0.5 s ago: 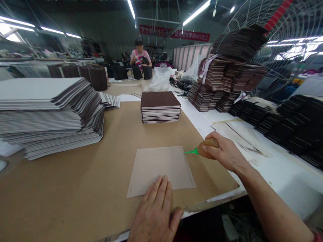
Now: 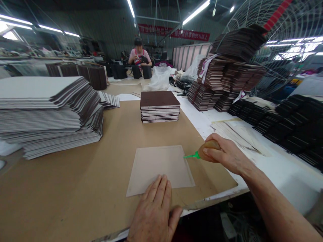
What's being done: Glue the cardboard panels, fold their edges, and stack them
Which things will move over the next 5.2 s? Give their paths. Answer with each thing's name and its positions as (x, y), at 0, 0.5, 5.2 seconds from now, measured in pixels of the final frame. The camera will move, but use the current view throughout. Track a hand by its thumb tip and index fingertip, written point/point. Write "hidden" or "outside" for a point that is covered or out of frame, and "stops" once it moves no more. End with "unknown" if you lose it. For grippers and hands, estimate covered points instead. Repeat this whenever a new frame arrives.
amber glue bottle with green nozzle: (208, 151) (226, 177) hidden
right hand: (207, 149)/(208, 147) (220, 172)/(222, 171) unknown

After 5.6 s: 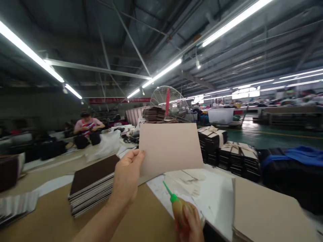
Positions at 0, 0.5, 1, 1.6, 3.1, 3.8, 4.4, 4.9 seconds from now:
amber glue bottle with green nozzle: (180, 212) (179, 210) (176, 211) (171, 217) outside outside outside (132, 223)
beige cardboard panel: (170, 148) (112, 237) outside outside outside outside outside outside
left hand: (147, 150)/(146, 149) outside outside outside outside outside outside outside
right hand: (186, 206)/(185, 204) (183, 206)/(185, 204) (180, 207)/(182, 204) (172, 208)/(175, 204) outside outside outside/(102, 239) (128, 224)/(133, 216)

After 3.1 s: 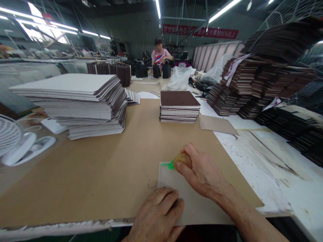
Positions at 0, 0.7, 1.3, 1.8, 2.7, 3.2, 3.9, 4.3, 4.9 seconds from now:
amber glue bottle with green nozzle: (182, 161) (185, 157) (197, 159) (223, 162) (244, 167) (258, 184) (249, 174) (246, 171) (285, 217)
right hand: (181, 161)/(182, 157) (184, 156)/(185, 152) (195, 158)/(197, 153) (219, 160)/(223, 157) (241, 165)/(243, 162) (252, 181)/(256, 179) (246, 172)/(249, 170) (245, 169)/(247, 166) (277, 212)/(278, 207)

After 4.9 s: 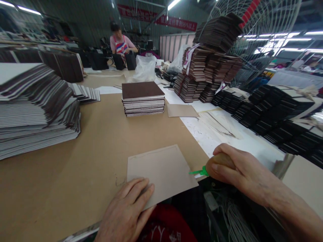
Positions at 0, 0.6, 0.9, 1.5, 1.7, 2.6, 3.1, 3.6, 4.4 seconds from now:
amber glue bottle with green nozzle: (219, 166) (229, 176) (233, 180) (212, 156) (207, 150) (206, 149) (207, 150) (166, 163) (150, 179)
left hand: (149, 203)/(154, 187) (150, 205)/(154, 187) (150, 204)/(155, 186) (149, 204)/(154, 187) (150, 203)/(154, 187) (149, 202)/(154, 187) (150, 205)/(158, 187) (166, 212)/(160, 194) (160, 204)/(160, 192)
right hand: (215, 164)/(216, 161) (222, 174)/(225, 172) (224, 176)/(227, 173) (208, 155)/(209, 152) (204, 151)/(206, 147) (202, 147)/(204, 146) (199, 148)/(203, 147) (161, 161)/(163, 154) (145, 179)/(147, 175)

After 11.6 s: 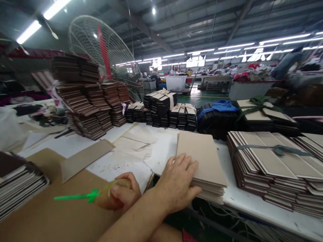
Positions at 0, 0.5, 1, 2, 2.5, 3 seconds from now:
amber glue bottle with green nozzle: (111, 194) hidden hidden hidden (111, 193) (123, 177)
beige cardboard panel: (198, 156) (203, 154) (203, 153) (204, 150) (99, 119) outside
left hand: (199, 188)/(198, 164) (212, 186)/(205, 168) (240, 195)/(215, 170) (203, 177)/(209, 180) outside/(8, 139) unknown

